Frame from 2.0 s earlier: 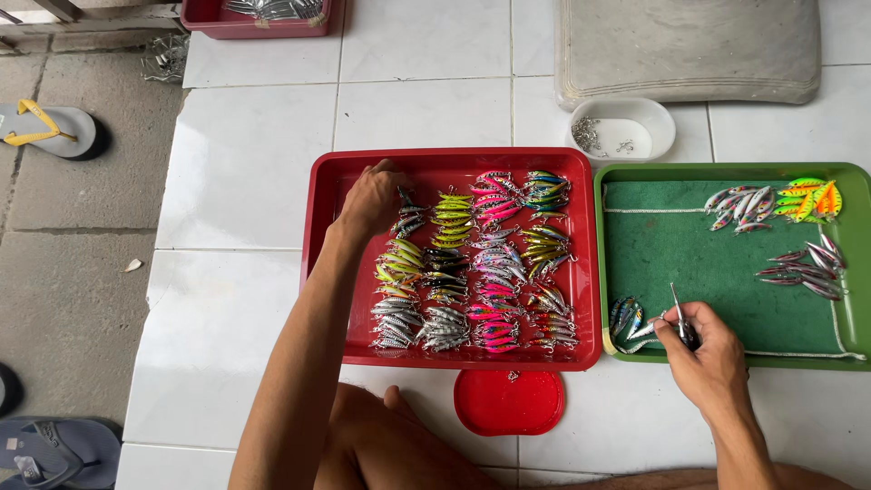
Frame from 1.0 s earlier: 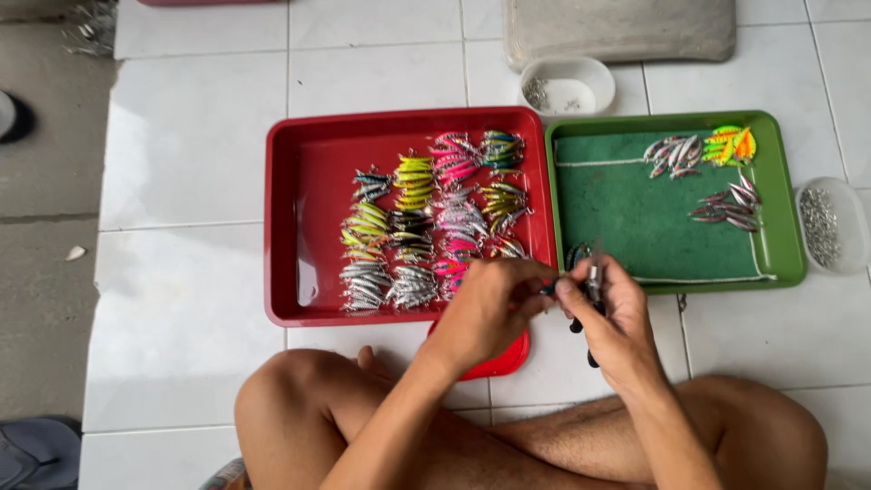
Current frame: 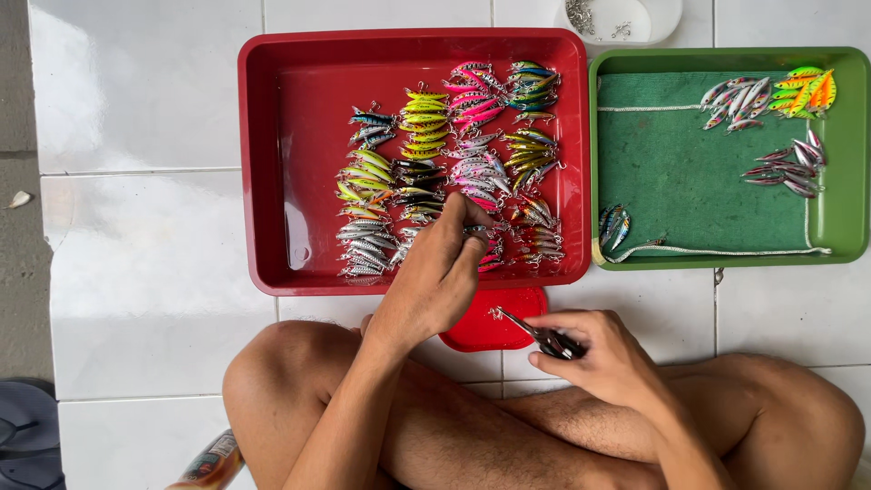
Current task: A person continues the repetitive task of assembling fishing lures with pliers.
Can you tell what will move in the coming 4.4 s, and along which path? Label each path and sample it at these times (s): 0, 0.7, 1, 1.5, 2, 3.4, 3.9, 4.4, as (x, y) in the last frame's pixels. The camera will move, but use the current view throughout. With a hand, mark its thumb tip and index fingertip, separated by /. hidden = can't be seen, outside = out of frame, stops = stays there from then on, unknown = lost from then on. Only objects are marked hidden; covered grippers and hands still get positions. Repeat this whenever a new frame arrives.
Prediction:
split ring pliers with black handles: (547, 339) (518, 337) (543, 343) (537, 347) (537, 323) (530, 340) (586, 354) (573, 356)
blue and silver striped lure: (475, 229) (488, 249) (490, 254) (495, 264) hidden hidden (517, 293) (512, 278)
small metal treble hook: (495, 313) (498, 306) (499, 303) (497, 320) hidden hidden (560, 318) (561, 306)
left hand: (473, 238)/(481, 233) (484, 262)/(496, 251) (483, 266)/(495, 253) (486, 282)/(499, 265) (491, 285)/(502, 270) (497, 291)/(501, 283) (554, 309)/(568, 312) (537, 299)/(552, 274)
right hand: (529, 361)/(522, 324) (510, 349)/(506, 313) (525, 354)/(523, 316) (520, 358)/(518, 319) (524, 332)/(527, 292) (507, 343)/(503, 316) (610, 370)/(558, 343) (600, 377)/(556, 335)

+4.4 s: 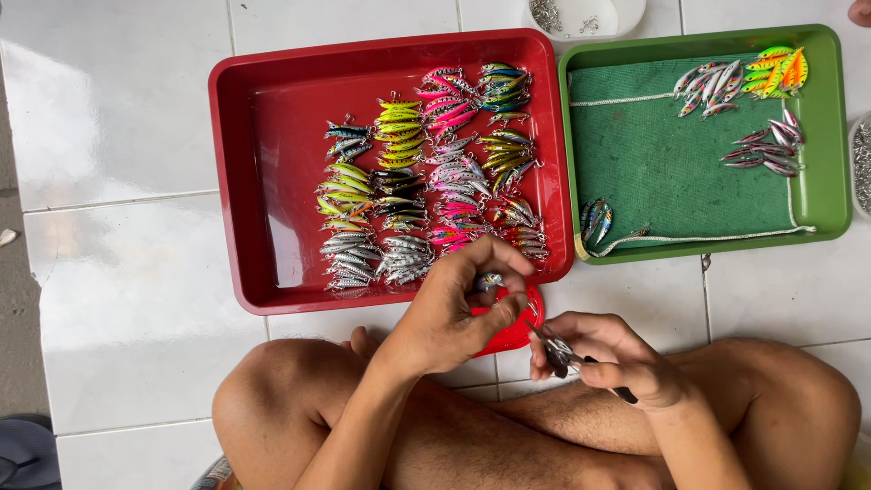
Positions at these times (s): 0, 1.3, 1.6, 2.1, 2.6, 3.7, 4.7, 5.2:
split ring pliers with black handles: (558, 354) (604, 307) (598, 305) (606, 310) (626, 327) (554, 329) stops
blue and silver striped lure: (490, 280) (520, 299) (513, 297) (521, 297) (514, 298) (506, 278) stops
small metal treble hook: (531, 308) (558, 301) (555, 302) (559, 309) (568, 309) (551, 283) stops
left hand: (516, 300)/(529, 274) (565, 308)/(575, 283) (558, 297)/(559, 276) (566, 298)/(558, 281) (559, 293)/(568, 276) (551, 280)/(556, 286) stops
right hand: (586, 374)/(542, 334) (564, 305)/(580, 296) (559, 307)/(571, 299) (568, 317)/(583, 302) (580, 315)/(602, 313) (563, 324)/(527, 349) (564, 323)/(526, 341) (563, 322)/(527, 339)

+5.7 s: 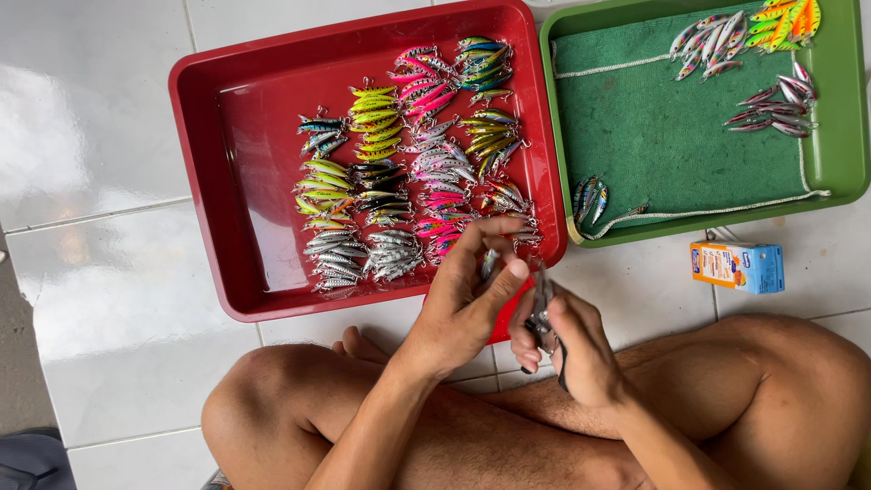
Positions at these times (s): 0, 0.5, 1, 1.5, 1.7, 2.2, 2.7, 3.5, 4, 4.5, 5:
split ring pliers with black handles: (540, 314) (562, 294) (550, 304) (546, 302) (545, 303) (568, 328) (541, 292) (549, 330) (557, 309) (524, 313) (548, 330)
blue and silver striped lure: (489, 264) (516, 260) (526, 265) (524, 270) (521, 270) (509, 277) (503, 286) (512, 280) (478, 253) (463, 250) (485, 293)
small metal treble hook: hidden hidden hidden hidden hidden hidden hidden hidden (487, 297) (487, 297) (502, 309)
left hand: (520, 262)/(523, 227) (516, 262)/(535, 249) (532, 279)/(534, 258) (529, 280)/(536, 265) (526, 278)/(532, 261) (520, 282)/(535, 268) (511, 287)/(529, 275) (516, 285)/(526, 269) (480, 261)/(488, 231) (465, 257)/(465, 213) (473, 296)/(496, 265)
right hand: (551, 303)/(524, 322) (569, 272)/(537, 294) (558, 292)/(535, 313) (553, 292)/(529, 316) (550, 292)/(531, 316) (561, 292)/(546, 339) (548, 301)/(542, 308) (548, 293)/(531, 341) (545, 307)/(539, 300) (515, 317)/(522, 303) (543, 331)/(541, 316)

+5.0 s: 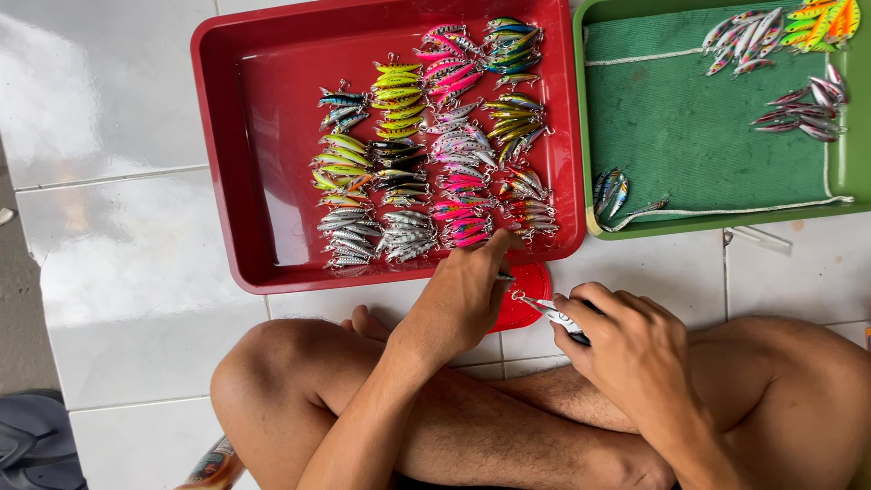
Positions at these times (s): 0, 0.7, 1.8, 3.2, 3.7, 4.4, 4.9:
split ring pliers with black handles: (562, 318) (572, 328) (594, 277) (612, 279) (568, 311) stops
blue and silver striped lure: (502, 278) (507, 288) (508, 263) (531, 276) (517, 261) (522, 269) (522, 269)
small metal treble hook: (517, 295) (518, 301) (564, 273) (566, 282) (557, 255) (564, 264) (565, 264)
left hand: (490, 280)/(515, 250) (498, 288)/(534, 256) (559, 276)/(536, 213) (568, 277)/(579, 239) (555, 257)/(534, 216) (558, 270)/(542, 227) (561, 271)/(542, 233)
right hand: (556, 320)/(556, 304) (559, 320)/(556, 302) (558, 287)/(566, 259) (567, 285)/(587, 271) (582, 318)/(541, 328) (578, 319)/(532, 336) (579, 320)/(533, 339)

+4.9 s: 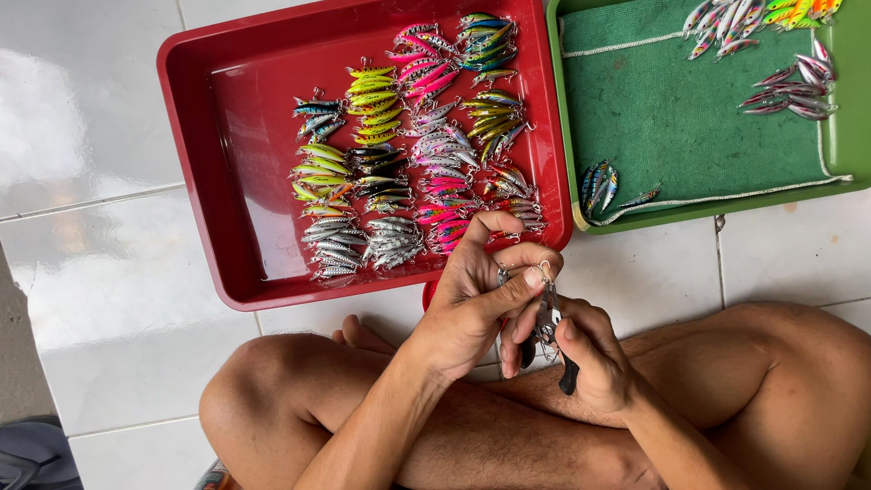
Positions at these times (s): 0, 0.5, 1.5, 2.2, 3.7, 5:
split ring pliers with black handles: (548, 318) (550, 317) (545, 310) (542, 307) (536, 289) (533, 283)
blue and silver striped lure: (502, 275) (503, 274) (519, 243) (519, 246) (519, 254) (515, 253)
small metal treble hook: (544, 268) (548, 266) (535, 257) (529, 258) hidden hidden
left hand: (540, 276)/(522, 236) (541, 271)/(521, 230) (526, 264)/(519, 242) (523, 267)/(520, 247) (513, 275)/(522, 250) (514, 270)/(519, 243)
right hand: (560, 326)/(518, 345) (563, 317)/(525, 340) (550, 294)/(528, 322) (543, 293)/(524, 319) (543, 301)/(535, 302) (539, 295)/(532, 298)

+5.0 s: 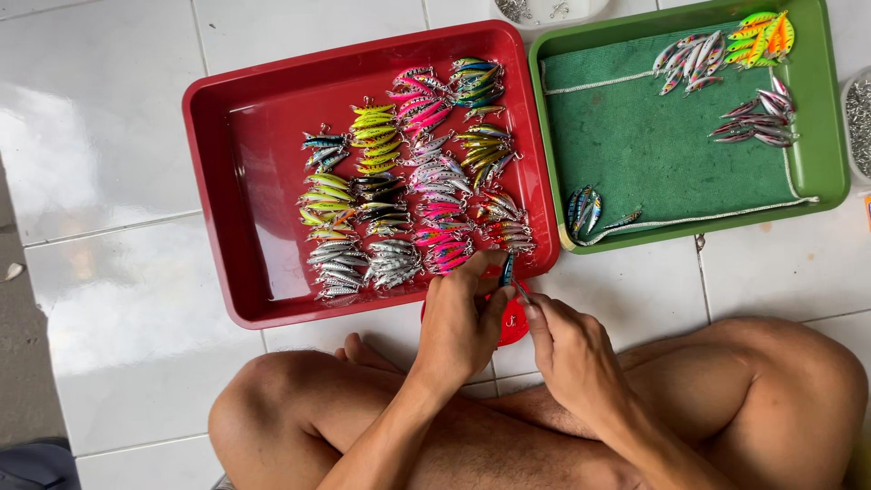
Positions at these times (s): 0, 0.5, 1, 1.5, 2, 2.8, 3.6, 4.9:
split ring pliers with black handles: (525, 299) (538, 294) (550, 286) (564, 316) (597, 191) (570, 333) (569, 347) (566, 356)
blue and silver striped lure: (506, 269) (319, 145) (327, 132) stops
blue and silver lure with yellow spot: (593, 214) (593, 214) (593, 214) (593, 214) (554, 218) (498, 224) (497, 230) (502, 300)
left hand: (506, 287)/(510, 261) (321, 168)/(318, 158) (311, 136)/(321, 123) (436, 188)/(423, 166) (491, 247)/(481, 225) (486, 242)/(500, 225) (483, 238)/(501, 236) (521, 320)/(525, 323)
right hand: (531, 311)/(525, 314) (545, 307)/(528, 294) (556, 297)/(536, 288) (547, 322)/(550, 302) (596, 205)/(600, 193) (554, 343)/(563, 326) (550, 357)/(560, 346) (566, 335)/(559, 349)

